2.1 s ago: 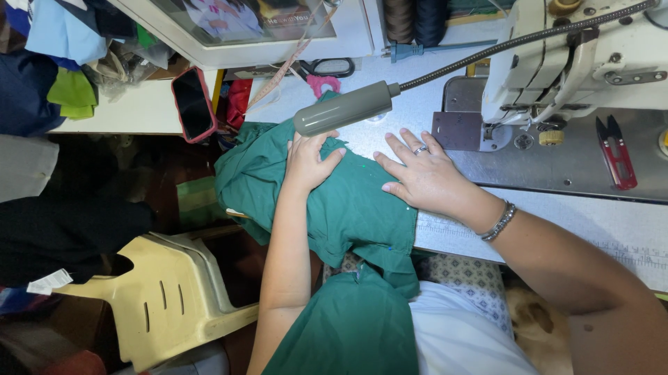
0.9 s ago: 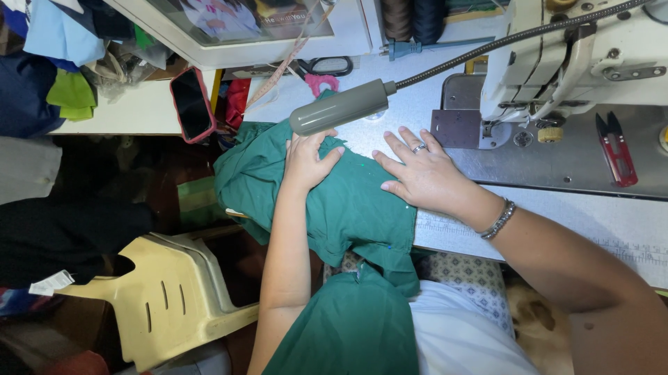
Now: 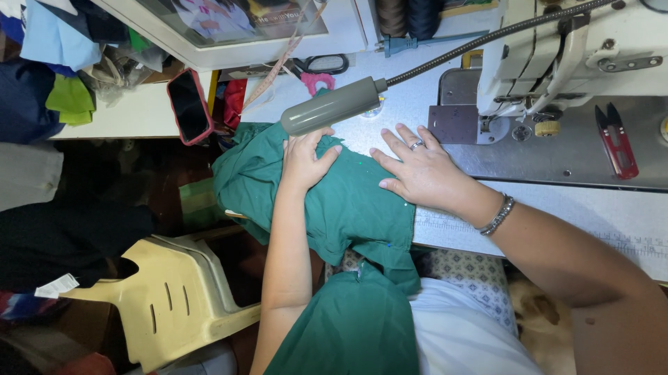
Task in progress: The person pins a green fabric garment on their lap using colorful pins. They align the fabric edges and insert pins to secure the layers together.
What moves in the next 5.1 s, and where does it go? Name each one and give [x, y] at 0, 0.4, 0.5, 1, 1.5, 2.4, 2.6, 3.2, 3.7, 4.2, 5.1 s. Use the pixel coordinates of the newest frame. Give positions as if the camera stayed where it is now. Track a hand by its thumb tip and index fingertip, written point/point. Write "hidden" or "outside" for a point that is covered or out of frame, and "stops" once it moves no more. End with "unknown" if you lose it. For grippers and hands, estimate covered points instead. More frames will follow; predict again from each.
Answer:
green fabric garment: [324, 200] [323, 200] [324, 200] [324, 201] [324, 201] [323, 200] [323, 199] [319, 200] [315, 200] [310, 200] [309, 201]
left hand: [336, 151]/[332, 135] [336, 151]/[332, 134] [337, 151]/[333, 134] [337, 150]/[332, 134] [337, 151]/[333, 134] [335, 151]/[332, 137] [332, 148]/[330, 141] [327, 146]/[326, 145] [323, 153]/[327, 141] [332, 152]/[341, 143] [329, 152]/[331, 151]
right hand: [379, 183]/[374, 153] [379, 184]/[374, 153] [379, 183]/[374, 153] [379, 184]/[374, 153] [379, 184]/[374, 153] [380, 181]/[375, 154] [382, 178]/[377, 160] [381, 176]/[380, 158] [386, 188]/[387, 185] [376, 187]/[377, 192] [389, 174]/[387, 180]

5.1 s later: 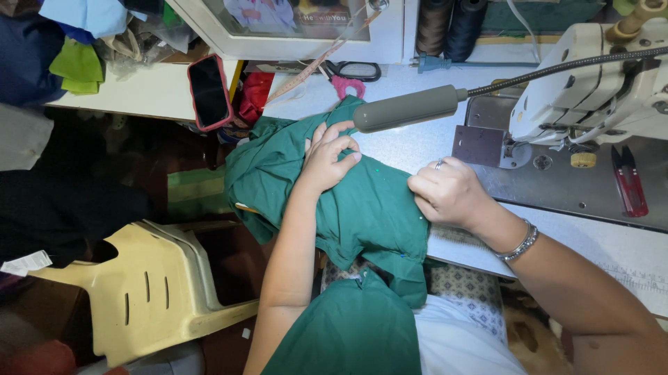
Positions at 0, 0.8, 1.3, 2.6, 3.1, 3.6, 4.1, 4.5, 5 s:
green fabric garment: [333, 201] [333, 198] [334, 197] [321, 190] [315, 192] stops
left hand: [358, 156]/[359, 155] [363, 146]/[354, 140] [364, 143]/[353, 129] [389, 217]/[407, 201] [392, 214]/[402, 197] [401, 224]/[399, 189] [402, 228]/[395, 189] stops
right hand: [419, 184]/[415, 190] [429, 164]/[425, 169] [389, 212]/[382, 179] [431, 180]/[428, 178] [409, 185]/[403, 179] [407, 189]/[408, 184] [398, 207]/[404, 204] stops

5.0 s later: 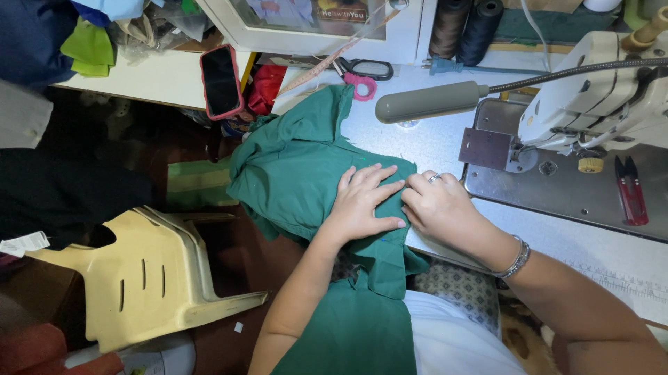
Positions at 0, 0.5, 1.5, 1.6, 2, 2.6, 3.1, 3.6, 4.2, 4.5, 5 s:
left hand: [404, 225]/[402, 185] [390, 207]/[402, 187] [394, 211]/[399, 187] [394, 212]/[399, 187] [395, 216]/[399, 184] [396, 217]/[399, 182] [396, 217]/[397, 184] [396, 217]/[397, 184] [387, 209]/[395, 184] [387, 216]/[394, 185] [389, 218]/[395, 184]

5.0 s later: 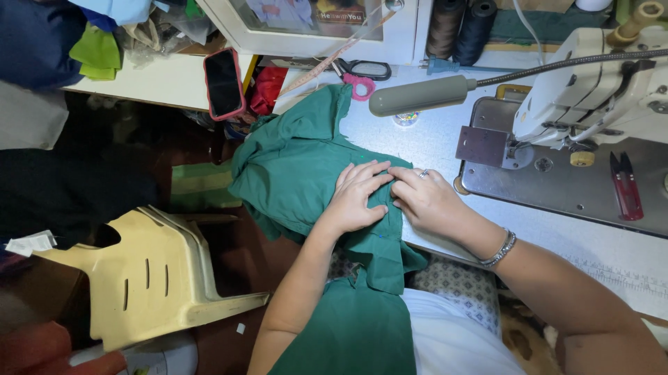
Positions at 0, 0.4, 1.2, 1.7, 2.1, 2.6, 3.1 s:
green fabric garment: [318, 183] [320, 188] [327, 191] [342, 190] [330, 185] stops
left hand: [387, 213]/[393, 179] [394, 222]/[397, 189] [294, 159]/[282, 144] [321, 134]/[312, 123] [401, 196]/[398, 178] [417, 213]/[413, 185] [416, 214]/[427, 199]
right hand: [394, 202]/[397, 196] [413, 214]/[410, 210] [412, 210]/[413, 213] [428, 214]/[432, 213] [435, 217]/[437, 216] [446, 188]/[441, 183] [442, 188]/[443, 190]

